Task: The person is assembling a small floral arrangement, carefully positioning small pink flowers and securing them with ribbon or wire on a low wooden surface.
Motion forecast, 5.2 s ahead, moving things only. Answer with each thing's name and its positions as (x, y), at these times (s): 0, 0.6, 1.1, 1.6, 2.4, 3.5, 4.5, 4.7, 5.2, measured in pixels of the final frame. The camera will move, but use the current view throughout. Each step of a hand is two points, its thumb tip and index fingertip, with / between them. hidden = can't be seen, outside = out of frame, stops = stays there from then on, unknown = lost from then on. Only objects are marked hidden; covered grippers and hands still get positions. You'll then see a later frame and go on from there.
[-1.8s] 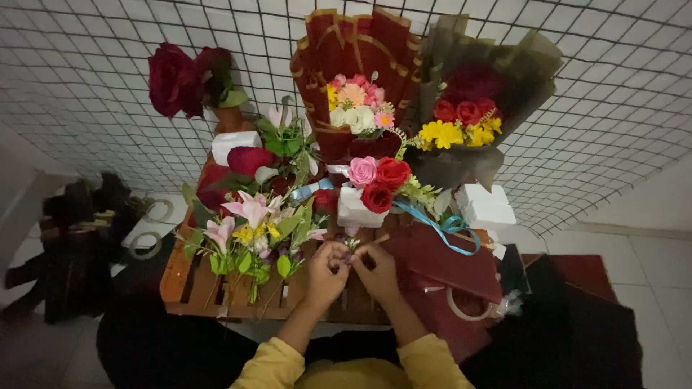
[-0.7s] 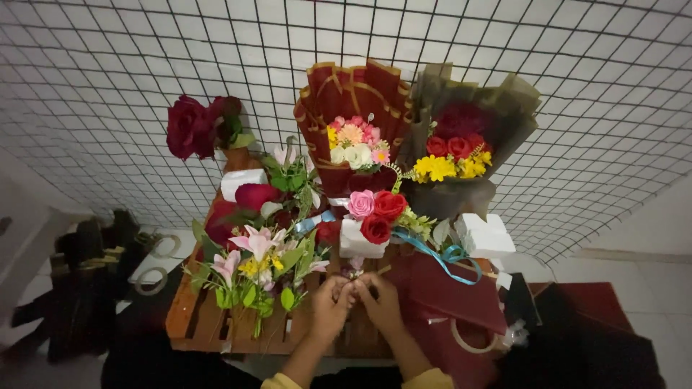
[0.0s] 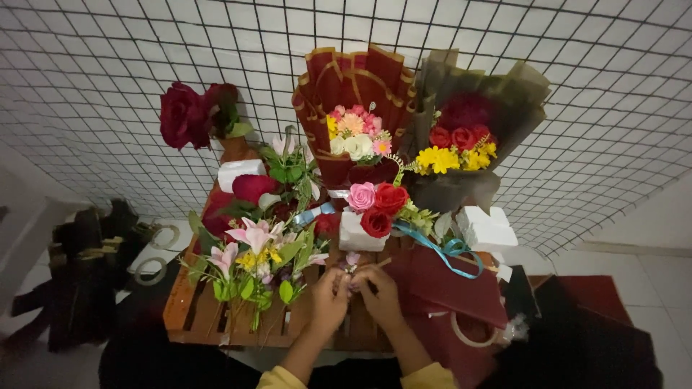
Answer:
left hand: (347, 276)/(349, 284) (343, 275)/(344, 280) (344, 274)/(344, 277) (345, 276)/(345, 276) (343, 284)/(349, 276) (340, 281)/(346, 273) (338, 281)/(329, 254) (340, 279)/(340, 263) (344, 276)/(352, 270)

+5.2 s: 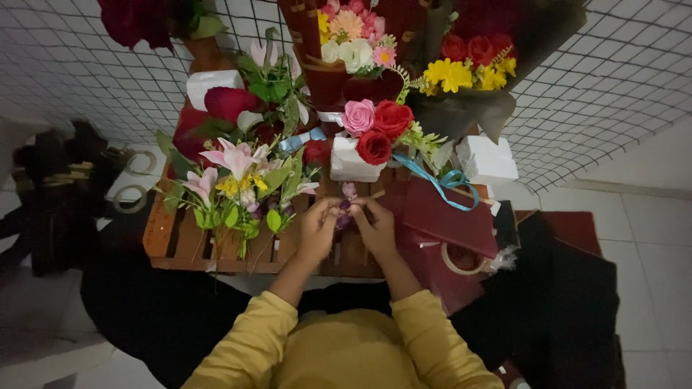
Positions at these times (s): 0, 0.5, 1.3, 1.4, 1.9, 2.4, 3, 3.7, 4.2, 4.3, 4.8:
right hand: (353, 207)/(349, 204) (347, 211)/(351, 207) (351, 209)/(351, 211) (349, 209)/(351, 211) (350, 208)/(351, 213) (345, 212)/(351, 211) (341, 214)/(350, 209) (343, 218)/(352, 209) (344, 214)/(351, 208) (344, 217)/(351, 210) (347, 210)/(350, 214)

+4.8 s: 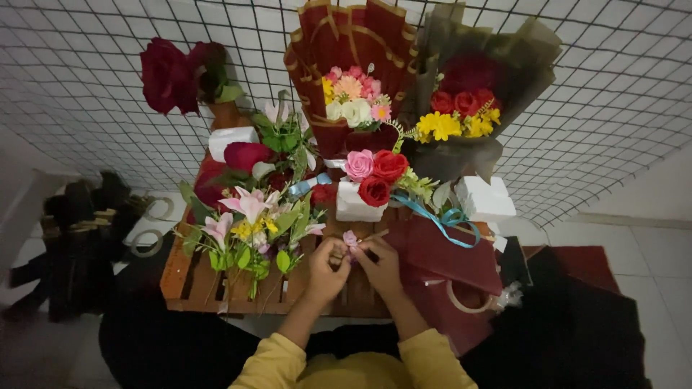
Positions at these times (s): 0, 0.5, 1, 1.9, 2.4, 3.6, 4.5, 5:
left hand: (350, 256)/(346, 251) (345, 250)/(346, 246) (352, 251)/(347, 248) (346, 247)/(347, 249) (342, 245)/(345, 248) stops

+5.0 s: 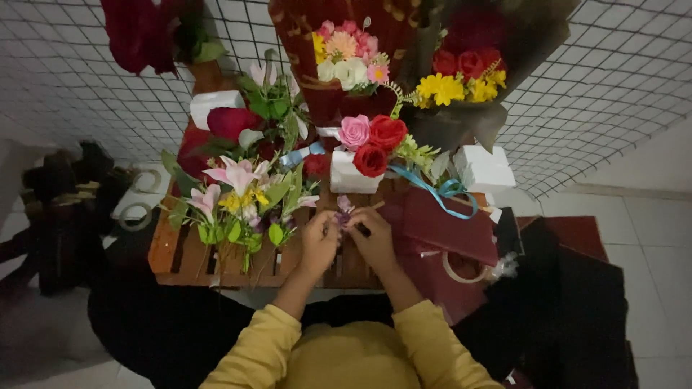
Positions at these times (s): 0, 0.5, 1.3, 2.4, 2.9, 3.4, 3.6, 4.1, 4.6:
left hand: (332, 220)/(340, 221) (333, 219)/(340, 216) (345, 224)/(341, 214) (338, 222)/(338, 215) (339, 222)/(339, 215) (337, 224)/(339, 216) (340, 227)/(340, 218) (343, 222)/(340, 219) (336, 216)/(338, 218)

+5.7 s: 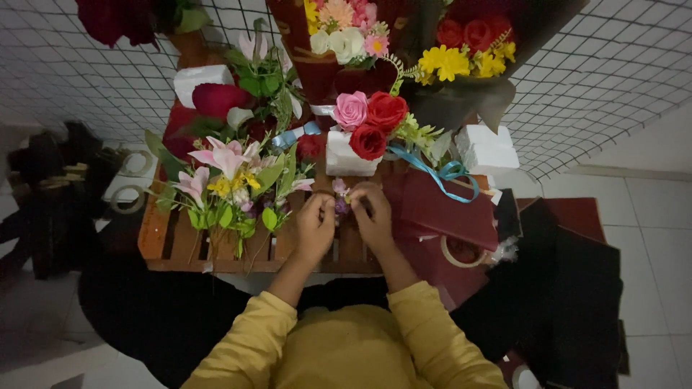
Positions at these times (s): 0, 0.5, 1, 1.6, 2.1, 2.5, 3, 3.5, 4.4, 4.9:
left hand: (330, 199)/(335, 204) (330, 200)/(336, 205) (318, 198)/(326, 199) (316, 200)/(324, 199) (325, 206)/(331, 199) (313, 196)/(326, 194) (322, 204)/(330, 200) (322, 203)/(331, 198) (330, 205)/(336, 202) (331, 201)/(335, 203)
right hand: (352, 196)/(349, 198) (349, 196)/(340, 188) (357, 202)/(349, 180) (345, 206)/(340, 196) (343, 204)/(343, 195) (345, 205)/(338, 197) (347, 209)/(336, 199) (348, 204)/(339, 195) (344, 205)/(338, 200) (346, 207)/(337, 201)

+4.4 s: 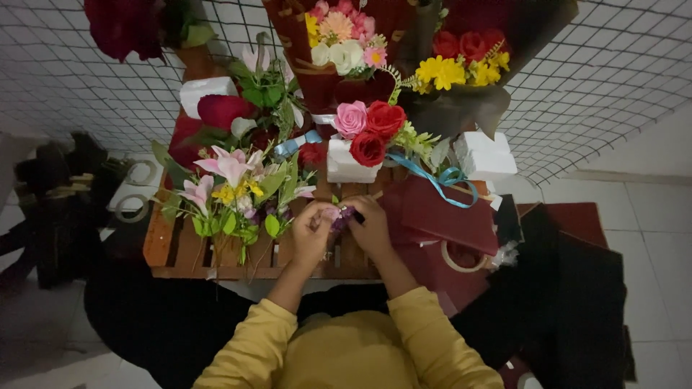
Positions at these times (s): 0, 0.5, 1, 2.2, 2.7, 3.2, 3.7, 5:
left hand: (331, 213)/(337, 209) (332, 209)/(336, 210) (320, 204)/(330, 208) (335, 217)/(339, 214) (334, 214)/(335, 218) (328, 208)/(330, 212) stops

